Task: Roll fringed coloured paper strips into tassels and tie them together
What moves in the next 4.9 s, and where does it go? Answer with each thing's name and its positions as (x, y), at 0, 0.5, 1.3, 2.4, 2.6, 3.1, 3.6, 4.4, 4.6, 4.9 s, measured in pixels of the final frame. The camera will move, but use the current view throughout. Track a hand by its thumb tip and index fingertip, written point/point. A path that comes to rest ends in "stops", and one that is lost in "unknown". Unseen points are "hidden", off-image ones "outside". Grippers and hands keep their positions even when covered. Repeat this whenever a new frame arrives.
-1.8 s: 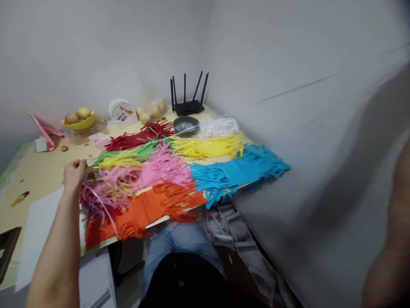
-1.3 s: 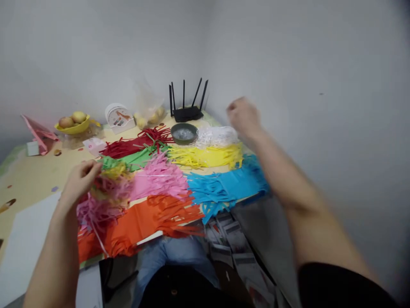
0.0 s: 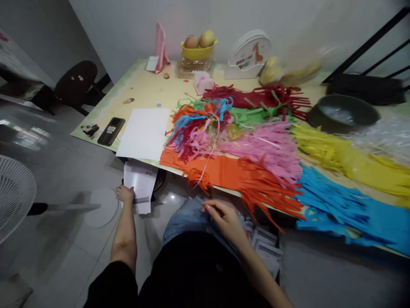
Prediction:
white cardboard packaging envelope: (139, 185) (122, 175) (251, 197) (246, 190) (251, 183) (250, 178) (239, 152) (252, 180) (253, 180) (249, 182)
left hand: (129, 184)/(124, 184) (103, 201)/(101, 203) (241, 173)/(223, 176) (221, 160)/(217, 165) (220, 161)/(214, 172) (214, 158)/(202, 173) (213, 159)/(203, 172) (227, 161)/(220, 151) (223, 160)/(211, 155) (219, 159)/(209, 159)
right hand: (205, 206)/(200, 206) (192, 201)/(192, 177) (269, 195)/(252, 192) (282, 181)/(259, 188) (285, 176)/(269, 183) (300, 167)/(273, 178) (274, 177)/(255, 182) (281, 170)/(290, 164) (289, 173)/(294, 176) (292, 175)/(292, 179)

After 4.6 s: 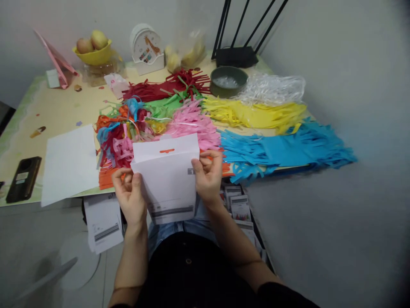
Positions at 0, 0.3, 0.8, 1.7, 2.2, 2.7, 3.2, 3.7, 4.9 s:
white cardboard packaging envelope: (168, 181) (169, 183) (170, 184) (169, 188) (165, 190) (165, 191) (173, 202) (175, 204) (173, 207)
left hand: (139, 173)/(131, 171) (138, 173)/(133, 175) (138, 175)/(132, 178) (139, 183)/(133, 177) (137, 179)/(132, 181) (137, 177)/(134, 178) (139, 185)/(155, 183) (167, 183)/(163, 182) (165, 184)/(165, 176)
right hand: (193, 160)/(202, 158) (196, 160)/(201, 162) (193, 162)/(199, 155) (193, 166)/(196, 162) (191, 167)/(192, 164) (191, 167)/(194, 164) (196, 171)/(186, 181) (178, 177)/(168, 176) (168, 178)/(169, 178)

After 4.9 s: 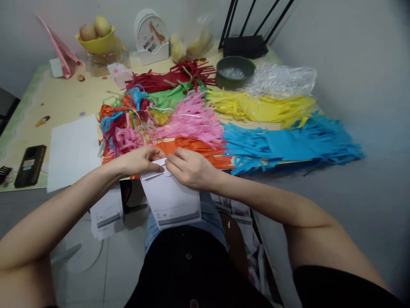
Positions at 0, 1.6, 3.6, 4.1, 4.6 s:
white cardboard packaging envelope: (172, 193) (167, 159) (151, 192) (152, 191) (175, 182)
left hand: (165, 171)/(165, 164) (128, 158)/(129, 163) unknown
right hand: (169, 165)/(169, 166) (184, 146)/(189, 146) (184, 167)/(175, 152) (181, 170)/(174, 159) (185, 159)/(182, 156)

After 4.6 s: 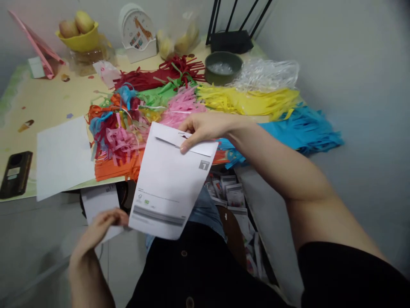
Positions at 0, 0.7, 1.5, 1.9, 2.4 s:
white cardboard packaging envelope: (172, 181) (157, 203) (81, 236) (75, 229) (81, 216)
left hand: (114, 197)/(118, 193) (146, 165)/(146, 161) (67, 210)/(76, 213) (61, 200)/(74, 202) (66, 191)/(80, 193)
right hand: (180, 157)/(177, 154) (159, 174)/(162, 173) (75, 181)/(89, 181) (100, 190)/(91, 181) (72, 161)/(68, 162)

